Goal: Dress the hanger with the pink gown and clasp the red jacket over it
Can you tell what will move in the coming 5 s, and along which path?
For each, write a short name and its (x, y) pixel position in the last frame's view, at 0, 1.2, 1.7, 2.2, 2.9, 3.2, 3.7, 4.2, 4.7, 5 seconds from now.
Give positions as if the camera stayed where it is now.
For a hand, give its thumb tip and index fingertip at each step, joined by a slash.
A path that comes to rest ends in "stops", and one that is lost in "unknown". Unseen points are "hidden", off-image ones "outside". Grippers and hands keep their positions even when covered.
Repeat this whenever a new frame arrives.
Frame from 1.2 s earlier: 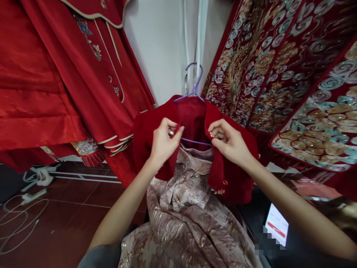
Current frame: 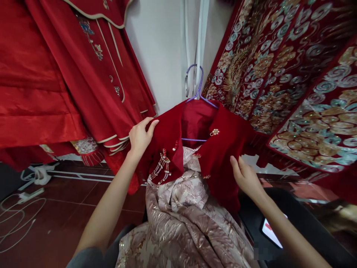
red velvet jacket: (195, 153) (190, 145) stops
left hand: (157, 122)/(154, 119) (191, 141)/(188, 142) (184, 141)/(178, 146) (183, 141)/(181, 139) (189, 142)/(186, 137) (189, 140)/(189, 137) (187, 140)/(190, 137) (189, 139)/(192, 135) stops
right hand: (230, 159)/(232, 166) (200, 133)/(203, 131) (198, 138)/(201, 136) (192, 141)/(193, 137) (193, 141)/(192, 137) (193, 139)/(192, 136) (193, 139)/(194, 135) (193, 137)/(196, 133) stops

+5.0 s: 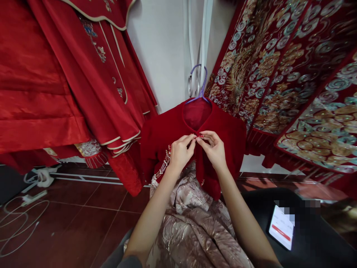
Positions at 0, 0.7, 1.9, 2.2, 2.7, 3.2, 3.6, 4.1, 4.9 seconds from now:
left hand: (195, 140)/(199, 137) (190, 145)/(192, 142) (179, 152)/(170, 148) (177, 151)/(174, 149) (175, 151)/(173, 146) (177, 151)/(175, 146) (176, 153)/(175, 147) (175, 154)/(175, 150) (174, 177)/(176, 173)
right hand: (198, 139)/(202, 134) (200, 157)/(207, 147) (184, 158)/(187, 156) (184, 159)/(187, 156) (179, 151)/(178, 151) (180, 152)/(179, 153) (181, 152)/(180, 152) (181, 152)/(179, 154) (196, 172)/(193, 166)

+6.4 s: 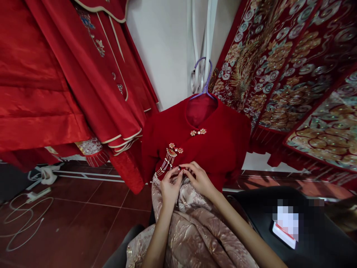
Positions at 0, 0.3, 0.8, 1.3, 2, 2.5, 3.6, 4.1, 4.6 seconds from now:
red velvet jacket: (196, 144) (196, 144) (196, 145) (196, 145) (196, 145) (195, 144) (200, 147) (202, 146) (204, 145)
left hand: (181, 173)/(179, 168) (180, 173)/(180, 169) (179, 174)/(180, 170) (178, 175)/(179, 169) (179, 174)/(178, 173) (179, 172)/(177, 169) (190, 141)/(192, 142) (204, 135)/(202, 134) (202, 132)/(202, 134)
right hand: (186, 171)/(180, 166) (184, 170)/(179, 164) (184, 170)/(179, 166) (193, 169)/(191, 168) (184, 172)/(185, 171) (185, 173)/(186, 172) (208, 191)/(206, 187) (220, 192)/(217, 189) (223, 164)/(217, 161)

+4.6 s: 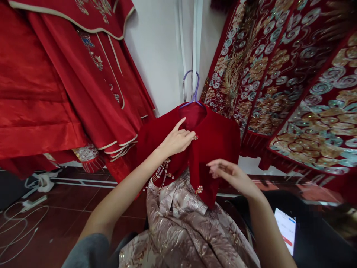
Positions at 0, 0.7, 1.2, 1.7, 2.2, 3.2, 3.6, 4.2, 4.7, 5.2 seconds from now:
red velvet jacket: (191, 151) (187, 136) (190, 134) (191, 167) (154, 176) stops
pink brocade gown: (186, 226) (186, 226) (186, 226) (186, 226) (182, 212) (185, 214) (186, 215) (187, 216) (188, 219) (186, 216)
left hand: (192, 138)/(193, 140) (166, 142)/(158, 123) (143, 125)/(145, 123) (162, 161)/(159, 161) (161, 125)/(162, 119) (172, 135)/(178, 133) (163, 129)/(169, 136) (163, 128)/(168, 135) (164, 133)/(171, 137) (139, 134)/(142, 136)
right hand: (212, 168)/(207, 166) (217, 139)/(236, 122) (235, 123)/(232, 123) (216, 149)/(216, 150) (230, 123)/(227, 121) (235, 155)/(236, 153) (251, 146)/(251, 145) (256, 134)/(253, 134) (219, 118)/(217, 120) (222, 117)/(220, 119)

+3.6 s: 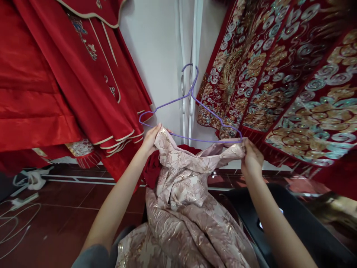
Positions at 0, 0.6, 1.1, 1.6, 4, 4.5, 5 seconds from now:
left hand: (162, 124)/(168, 131) (162, 123)/(167, 130) (163, 128)/(169, 133) (137, 129)/(140, 131) (156, 155)/(158, 152) (161, 149)/(161, 147) (158, 152)/(156, 152)
right hand: (247, 141)/(247, 141) (252, 129)/(249, 129) (217, 113)/(215, 115) (221, 112)/(218, 115) (211, 143)/(211, 143) (210, 140)/(210, 138) (209, 137)/(207, 138)

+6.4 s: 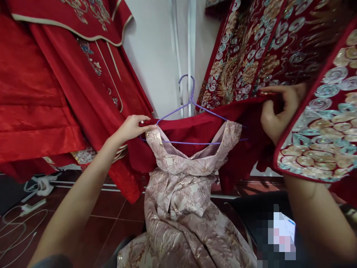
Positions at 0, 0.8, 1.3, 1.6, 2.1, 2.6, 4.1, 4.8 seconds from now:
red velvet jacket: (196, 132) (190, 148) (189, 152) stops
left hand: (154, 127)/(150, 126) (177, 138)/(175, 135) (185, 147)/(180, 142) (185, 147)/(185, 144) (189, 148)/(187, 145) (187, 144)/(187, 145) (176, 166)/(174, 165) (171, 160)/(169, 156)
right hand: (271, 101)/(263, 89) (203, 149)/(204, 145) (196, 148)/(194, 144) (193, 148)/(190, 145) (193, 145)/(189, 141) (190, 145)/(194, 134) (181, 175)/(184, 173) (176, 158)/(173, 156)

